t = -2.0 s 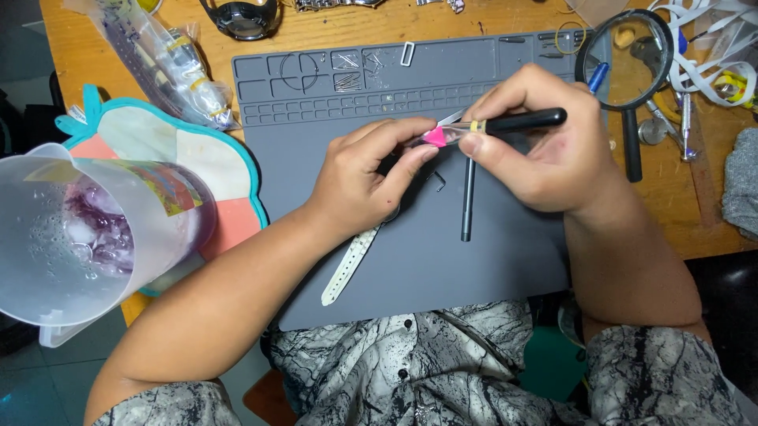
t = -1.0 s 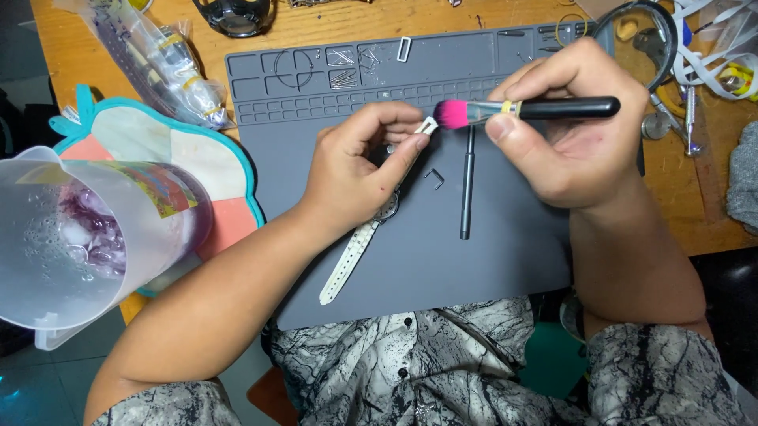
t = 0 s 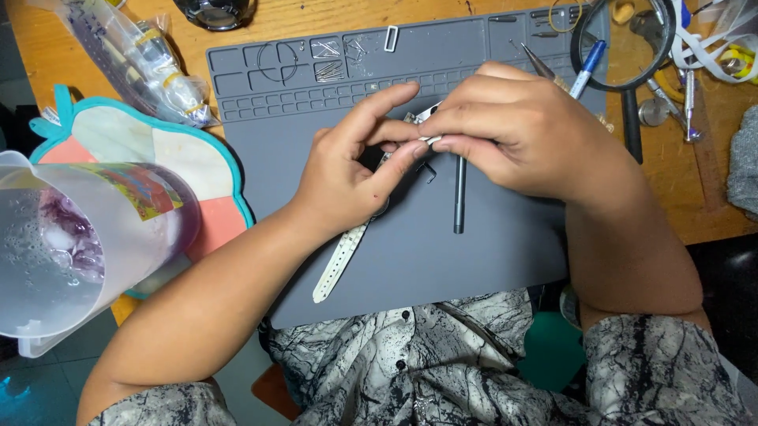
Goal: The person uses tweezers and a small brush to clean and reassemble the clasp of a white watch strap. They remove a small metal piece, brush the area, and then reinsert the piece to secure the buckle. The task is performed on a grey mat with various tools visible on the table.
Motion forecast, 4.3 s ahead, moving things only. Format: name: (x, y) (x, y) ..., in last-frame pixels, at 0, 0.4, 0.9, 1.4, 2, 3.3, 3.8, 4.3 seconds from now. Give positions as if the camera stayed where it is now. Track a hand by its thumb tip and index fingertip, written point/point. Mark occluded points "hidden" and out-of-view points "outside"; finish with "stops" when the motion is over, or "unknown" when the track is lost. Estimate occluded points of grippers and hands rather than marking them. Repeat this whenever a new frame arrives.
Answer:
wristwatch with white strap: (377, 204) (377, 197) (376, 173) (381, 172) (378, 172) (372, 192) (373, 196) (371, 202)
pink-bristled brush with black handle: (483, 133) (463, 140) stops
left hand: (420, 148)/(408, 88) (417, 159)/(394, 125) (412, 146)/(403, 124) (420, 154)/(414, 129) (417, 153)/(414, 129) (413, 141)/(416, 153) (414, 154)/(419, 160) (419, 162)/(420, 172)
right hand: (440, 136)/(426, 131) (449, 119)/(471, 118) (441, 131)/(453, 110) (435, 135)/(434, 99) (433, 136)/(441, 98) (421, 147)/(423, 135) (425, 159)/(425, 126) (434, 175)/(427, 126)

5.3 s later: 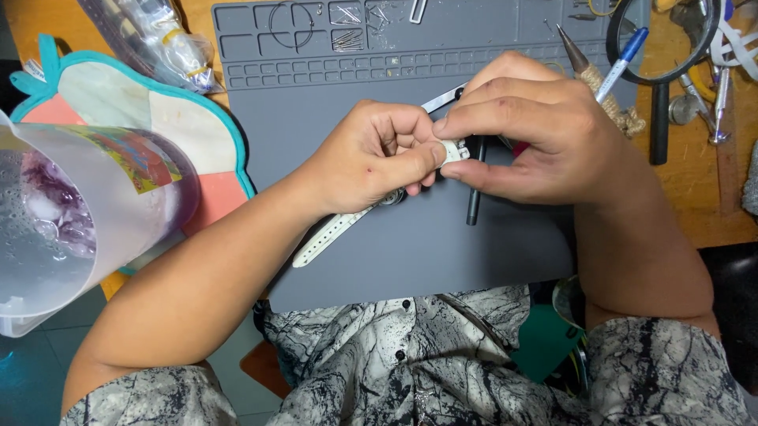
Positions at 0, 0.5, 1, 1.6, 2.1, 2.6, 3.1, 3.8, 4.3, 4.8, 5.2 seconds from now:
wristwatch with white strap: (391, 194) (392, 193) (393, 192) (395, 189) (400, 188) (404, 160) (408, 166) (412, 154) (411, 161) (418, 169) (423, 174)
left hand: (443, 154)/(433, 170) (444, 148)/(436, 164) (437, 148)/(441, 157) (437, 147)/(444, 136) (448, 148)/(454, 102) (463, 158)/(448, 105) (457, 158)/(435, 135) (446, 145)/(433, 129) (441, 158)/(424, 133) (447, 162)/(426, 150) (455, 172)/(434, 161)
right hand: (444, 171)/(442, 130) (438, 167)/(439, 120) (456, 155)/(449, 110) (453, 148)/(441, 121) (455, 157)/(447, 105) (464, 140)/(466, 98) (466, 146)/(482, 91) (475, 137)/(500, 77) (468, 135)/(474, 81) unknown

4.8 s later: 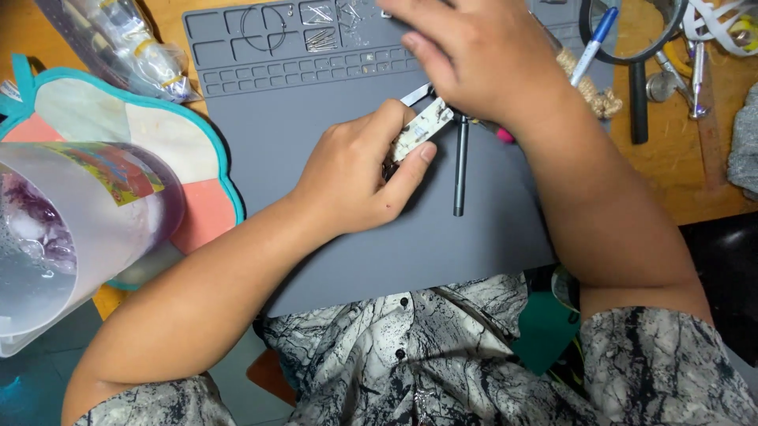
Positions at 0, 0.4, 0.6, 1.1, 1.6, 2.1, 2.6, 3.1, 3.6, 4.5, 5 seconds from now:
wristwatch with white strap: (398, 159) (404, 164) (402, 165) (395, 149) (361, 162) (358, 176) (364, 176) (360, 173) (362, 177) (365, 178) (359, 175)
pink-bristled brush with black handle: (476, 120) (476, 120) (476, 120) (476, 120) (476, 120) (476, 120) (476, 120) (469, 115) (513, 63) (512, 63) (483, 99)
small white strap keeper loop: (386, 12) (386, 12) (385, 13) (396, 10) (415, 18) (402, 94) (409, 96) (396, 82) (404, 89) (413, 99) (401, 82)
left hand: (426, 150)/(405, 140) (435, 160)/(413, 150) (433, 161)/(411, 151) (429, 145)/(401, 141) (401, 91)/(381, 82) (417, 108)/(408, 81) (418, 112)/(418, 95) (411, 100)/(406, 78) (414, 112)/(412, 76) (425, 122)/(402, 126) (401, 95)/(422, 92)

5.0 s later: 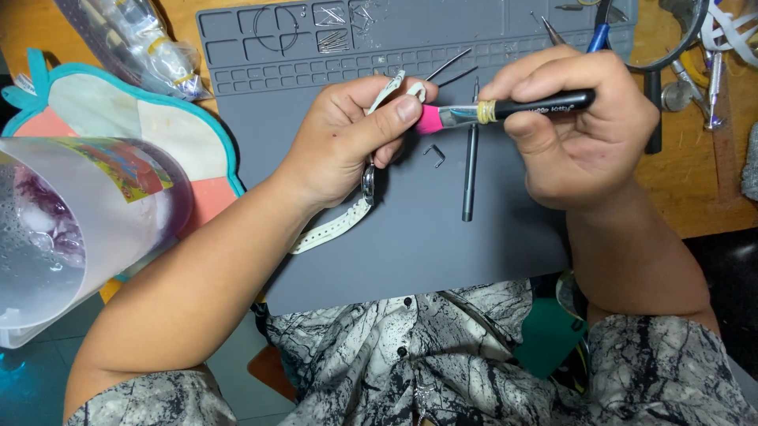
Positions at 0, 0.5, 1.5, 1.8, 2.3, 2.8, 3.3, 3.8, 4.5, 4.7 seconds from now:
wristwatch with white strap: (370, 181) (373, 184) (373, 183) (380, 179) (382, 185) (382, 187) (380, 193) stops
pink-bristled brush with black handle: (497, 110) (556, 73) (480, 127) (500, 100) stops
small white strap keeper loop: (417, 92) (429, 106) (421, 102) (443, 140) (446, 139) (454, 122) (451, 126) (451, 137) (444, 139) (441, 138)
left hand: (414, 103)/(435, 100) (413, 105)/(442, 113) (414, 111)/(430, 97) (431, 146)/(442, 145) (437, 155)/(452, 137) (435, 144)/(447, 137) (424, 140)/(427, 156) (427, 143)/(421, 159) (423, 147)/(415, 163) (419, 146)/(410, 165)
right hand: (513, 114)/(525, 89) (586, 88)/(612, 56) (462, 100)/(465, 65) (440, 157)/(440, 123) (451, 153)/(439, 118) (450, 136)/(444, 95) (451, 146)/(443, 104) (451, 163)/(441, 112) (448, 157)/(436, 112) (445, 151)/(433, 108)

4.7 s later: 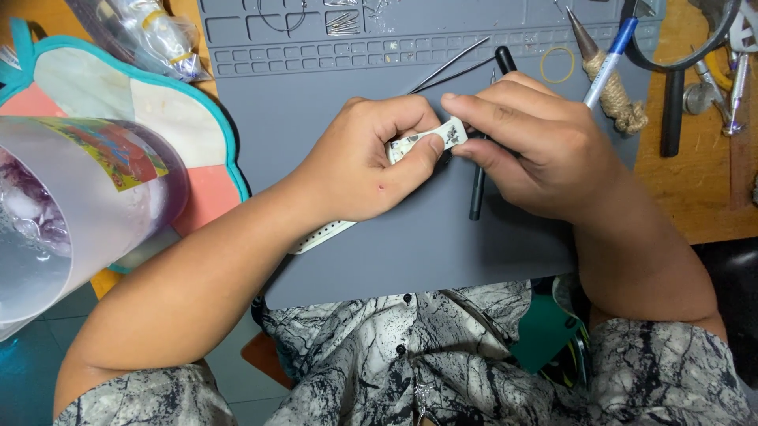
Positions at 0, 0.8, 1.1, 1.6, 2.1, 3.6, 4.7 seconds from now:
wristwatch with white strap: (386, 183) (383, 182) (383, 182) (382, 183) (380, 184) (389, 190) (394, 197)
small white strap keeper loop: (458, 131) (462, 129) (463, 130) (459, 124) (452, 121) (456, 132) (464, 157)
left hand: (434, 139)/(423, 158) (437, 134)/(442, 149) (442, 130)/(443, 147) (443, 122)/(437, 127) (439, 126)/(433, 136) (441, 130)/(442, 146) (452, 155)/(432, 177)
right hand: (461, 145)/(452, 99) (453, 143)/(457, 103) (451, 140)/(458, 105) (449, 132)/(456, 99) (447, 146)/(467, 109) (457, 150)/(455, 107) (456, 171)/(457, 137)

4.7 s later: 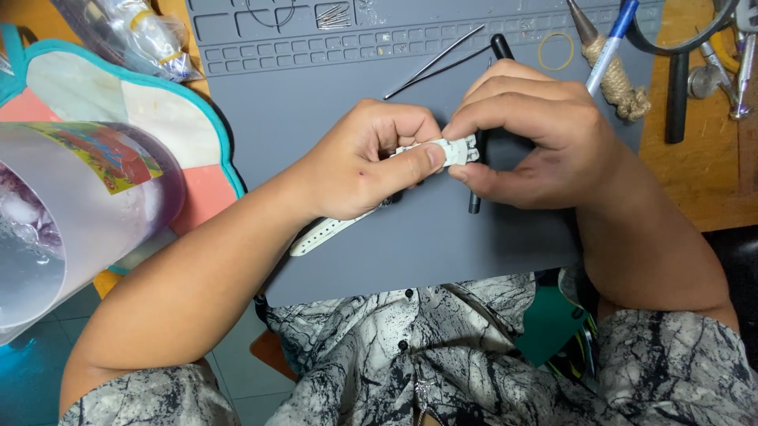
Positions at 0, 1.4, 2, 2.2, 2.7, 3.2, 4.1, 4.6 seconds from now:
wristwatch with white strap: (387, 195) (382, 190) (380, 187) (381, 188) (383, 185) (395, 181) (405, 187) (402, 168)
small white strap keeper loop: (457, 153) (449, 146) (445, 146) (444, 148) (442, 143) (461, 132) (453, 160) (446, 137)
left hand: (445, 151)/(426, 174) (436, 144)/(426, 163) (435, 142)/(418, 163) (438, 145)/(419, 163) (435, 146)/(427, 162) (419, 145)/(436, 147) (440, 159)/(457, 103) (433, 147)/(434, 100)
right hand: (449, 168)/(450, 133) (439, 157)/(440, 134) (435, 157)/(430, 135) (434, 159)/(426, 135) (434, 155)/(426, 130) (451, 147)/(455, 116) (445, 175)/(435, 143) (477, 133)/(471, 84)

